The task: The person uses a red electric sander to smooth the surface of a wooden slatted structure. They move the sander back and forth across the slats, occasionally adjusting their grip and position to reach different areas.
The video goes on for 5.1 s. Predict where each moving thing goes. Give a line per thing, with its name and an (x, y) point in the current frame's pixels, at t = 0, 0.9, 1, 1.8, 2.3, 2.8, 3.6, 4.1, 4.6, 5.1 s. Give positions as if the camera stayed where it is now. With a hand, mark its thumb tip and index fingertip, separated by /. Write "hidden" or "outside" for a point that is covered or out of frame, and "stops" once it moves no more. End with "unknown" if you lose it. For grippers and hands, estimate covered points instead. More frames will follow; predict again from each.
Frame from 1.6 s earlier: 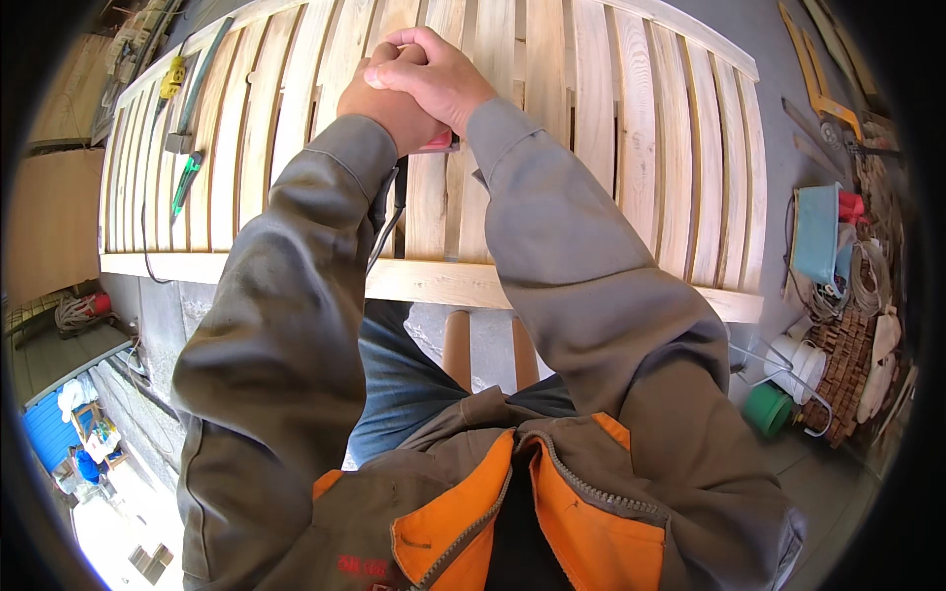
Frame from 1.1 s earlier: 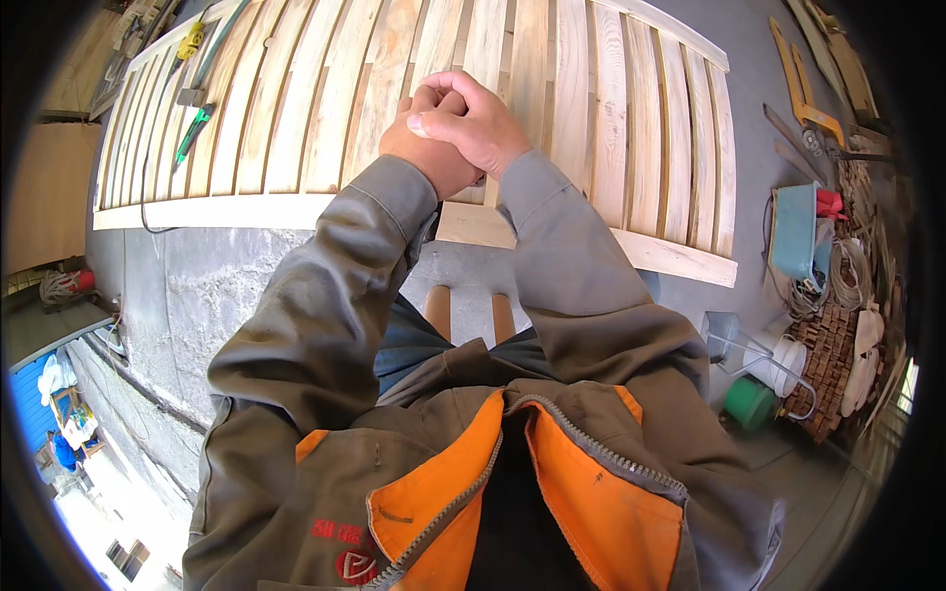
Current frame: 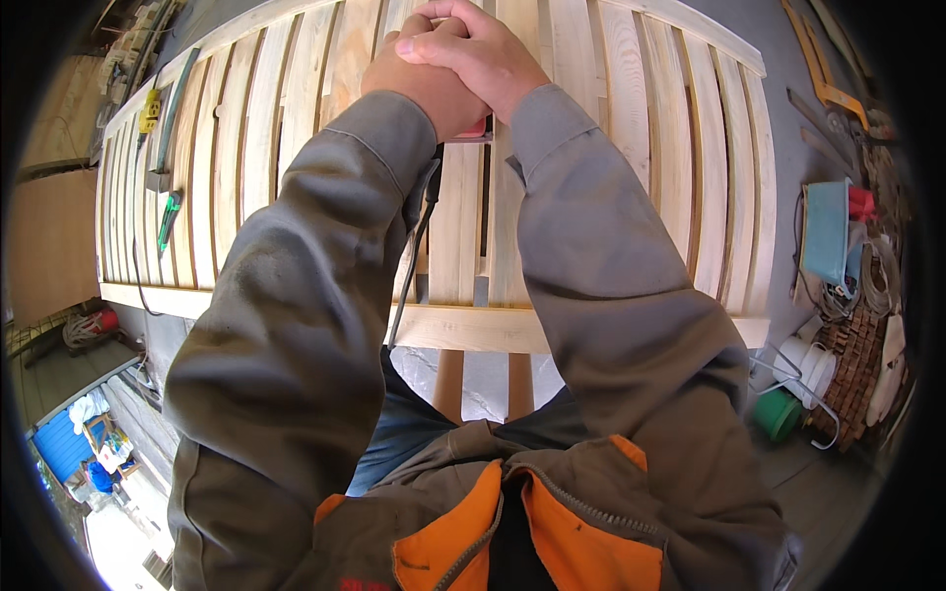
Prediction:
red electric sander: (463, 115) (472, 39) (471, 56) (463, 260) (463, 193) (464, 131) (464, 22) (466, 70) hidden hidden
left hand: (475, 81)/(474, 47) (490, 9)/outside (484, 23)/(478, 9) (475, 249)/(465, 185) (467, 232)/(461, 185) (470, 99)/(465, 60) outside (480, 33)/(473, 13) (483, 192)/(479, 133) (483, 260)/(486, 201)
right hand: (403, 53)/(415, 25) outside outside (390, 228)/(397, 165) (387, 224)/(394, 162) (396, 68)/(408, 35) outside outside (411, 148)/(421, 102) (415, 222)/(418, 167)

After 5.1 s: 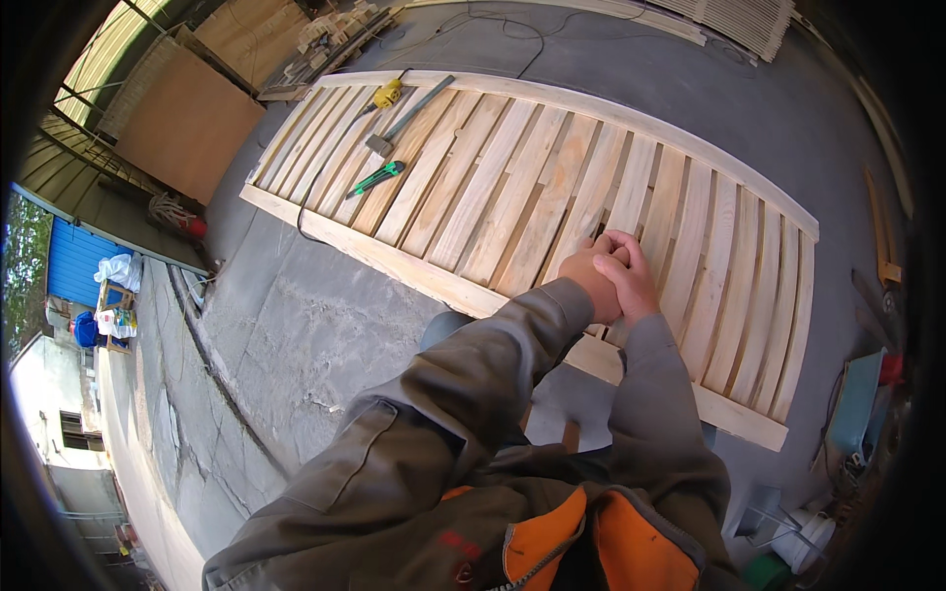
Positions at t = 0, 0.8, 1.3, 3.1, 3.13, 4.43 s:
red electric sander: hidden (648, 305) (629, 309) (683, 180) (683, 179) (636, 297)
left hand: (616, 304)/(629, 269) (650, 320)/(655, 287) (587, 296)/(601, 277) (530, 380)/(538, 377) (530, 380)/(538, 378) (517, 378)/(519, 377)
right hand: (596, 256)/(602, 232) (635, 300)/(662, 275) (622, 300)/(659, 278) (681, 157)/(697, 146) (681, 155)/(697, 144) (637, 289)/(659, 270)

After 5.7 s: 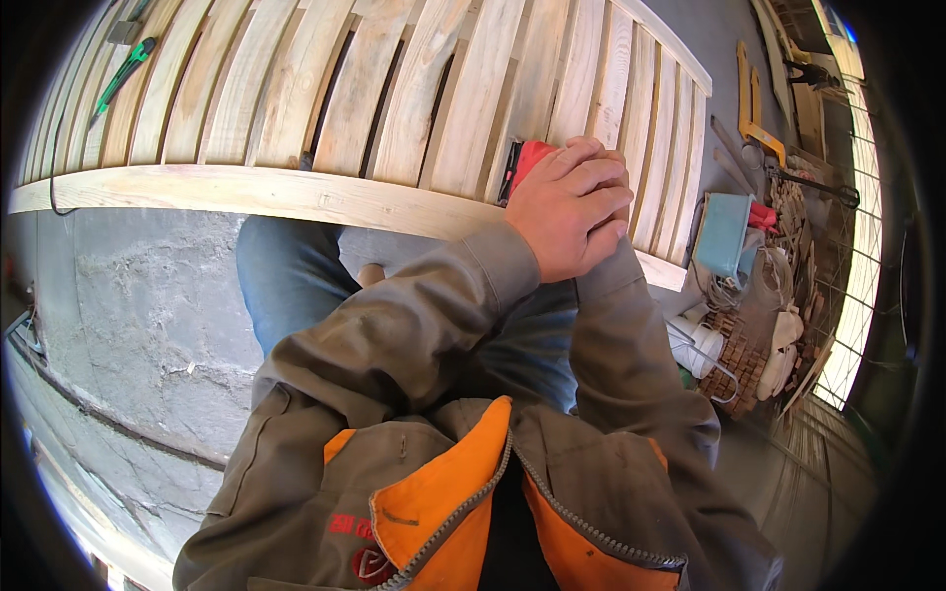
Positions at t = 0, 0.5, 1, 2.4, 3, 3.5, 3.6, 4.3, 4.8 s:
red electric sander: (532, 173) (515, 163) (512, 166) (548, 174) (549, 168) (540, 104) (549, 91) hidden hidden
left hand: (612, 225)/(628, 194) (594, 210)/(611, 186) (603, 212)/(618, 183) (615, 226)/(632, 194) (607, 221)/(623, 196) (609, 130)/(623, 115) (627, 117)/(637, 105) (598, 189)/(615, 173) (605, 113)/(613, 100)
right hand: (533, 158)/(554, 151) (529, 153)/(548, 146) (534, 155)/(550, 146) (535, 168)/(546, 157) (547, 165)/(554, 156) (548, 96)/(558, 94) (565, 84)/(575, 86) (542, 147)/(541, 141) (535, 76)/(544, 80)

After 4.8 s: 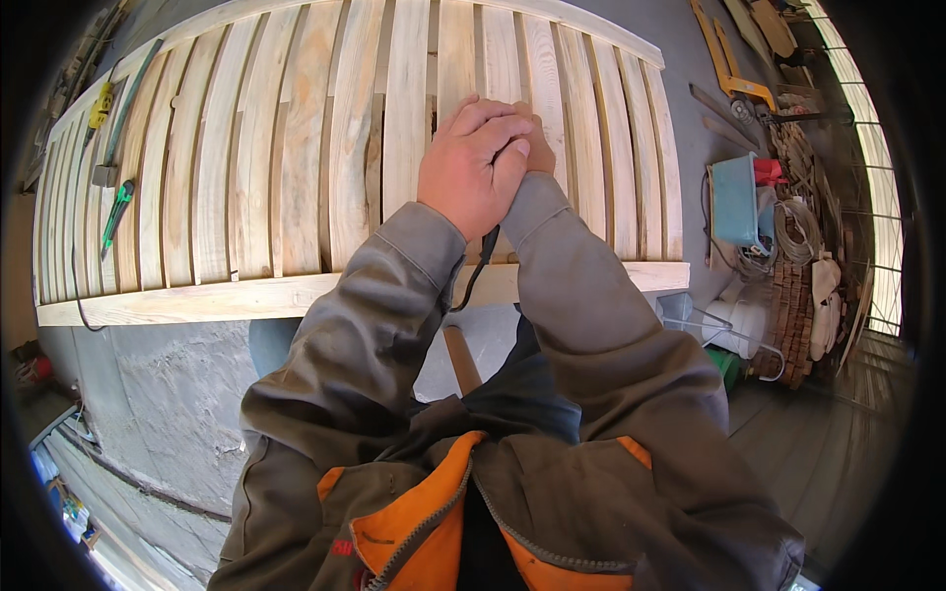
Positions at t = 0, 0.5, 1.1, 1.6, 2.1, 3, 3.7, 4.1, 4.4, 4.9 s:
red electric sander: hidden (452, 90) hidden hidden (456, 199) (426, 213) (424, 220) (412, 213) (411, 185) (413, 110)
left hand: (511, 145)/(517, 126) (482, 22)/(491, 19) (492, 156)/(505, 141) (500, 221)/(513, 201) (329, 341)/(324, 317) (312, 345)/(305, 332) (318, 345)/(312, 333) (325, 345)/(319, 333) (332, 344)/(325, 332) (335, 343)/(329, 332)
right hand: (458, 123)/(473, 121) (452, 46)/(476, 39) (449, 147)/(463, 138) (451, 187)/(458, 178) (453, 202)/(468, 147) (450, 215)/(468, 165) (442, 220)/(457, 176) (428, 214)/(445, 171) (428, 182)/(447, 142) (428, 99)/(443, 72)

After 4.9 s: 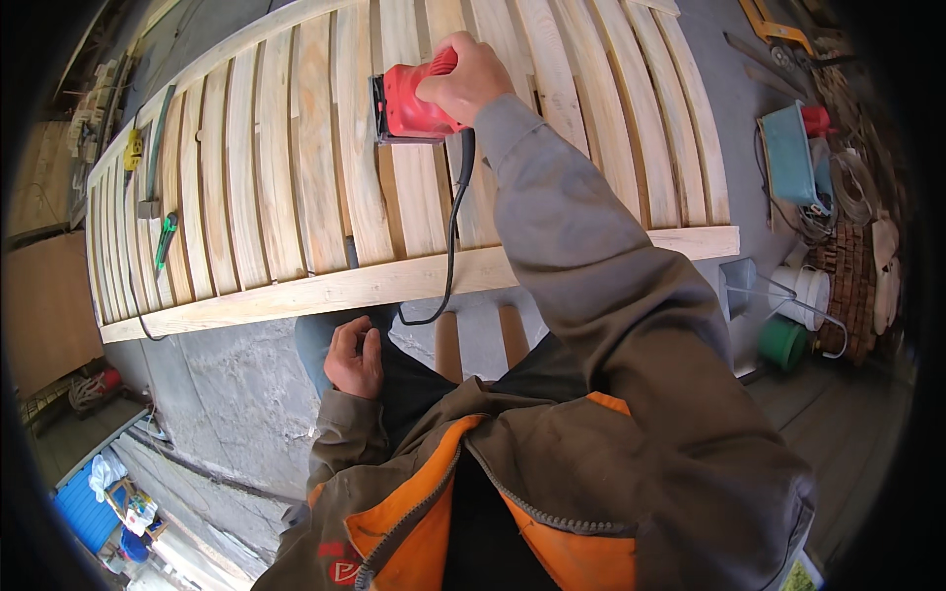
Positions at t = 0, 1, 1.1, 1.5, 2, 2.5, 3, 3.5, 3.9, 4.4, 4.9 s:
red electric sander: (414, 102) (421, 108) (425, 127) (431, 188) (431, 189) (411, 72) (407, 2) (407, 3) (415, 41) (424, 123) (428, 186)
right hand: (425, 89)/(437, 59) (433, 95)/(446, 63) (436, 117)/(449, 83) (444, 182)/(457, 142) (447, 185)/(456, 142) (423, 57)/(436, 34) outside outside (419, 24)/(431, 6) (432, 110)/(445, 78) (435, 183)/(449, 140)

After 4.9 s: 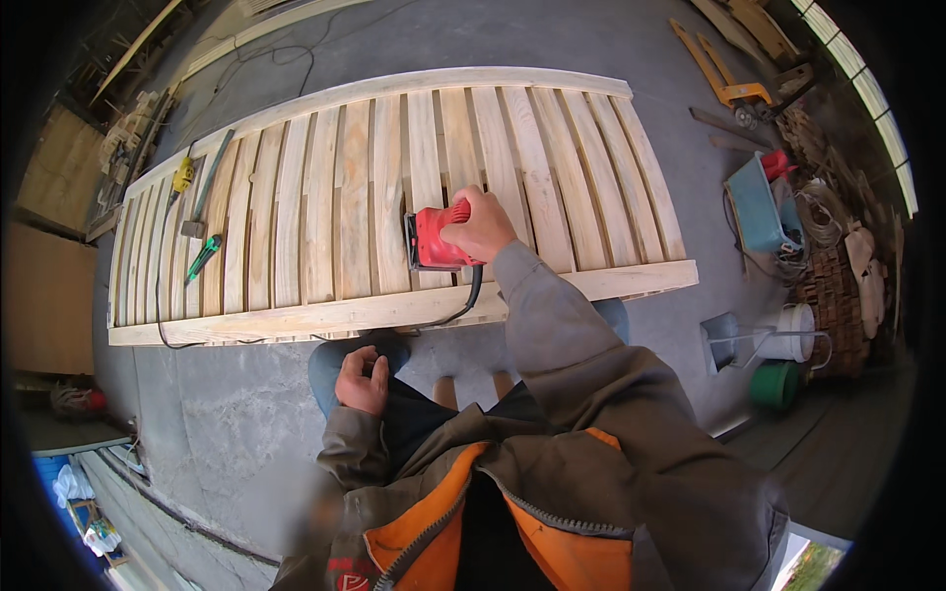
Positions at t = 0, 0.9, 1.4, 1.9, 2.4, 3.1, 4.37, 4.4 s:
red electric sander: (440, 236) (433, 257) (451, 262) (424, 232) (421, 239) (452, 249) (454, 197) (455, 193)
left hand: (382, 361)/(372, 351) (439, 317)/(430, 234) (419, 269)/(396, 233) (421, 238)/(384, 209) (412, 236)/(388, 217) (451, 247)/(416, 217) (453, 184)/(423, 160) (453, 180)/(424, 156)
right hand: (446, 232)/(457, 204) (424, 274)/(439, 222) (383, 279)/(403, 228) (530, 286)/(548, 248) (588, 358)/(595, 341) (586, 350)/(595, 335) (589, 337)/(597, 325) (589, 337)/(598, 325)

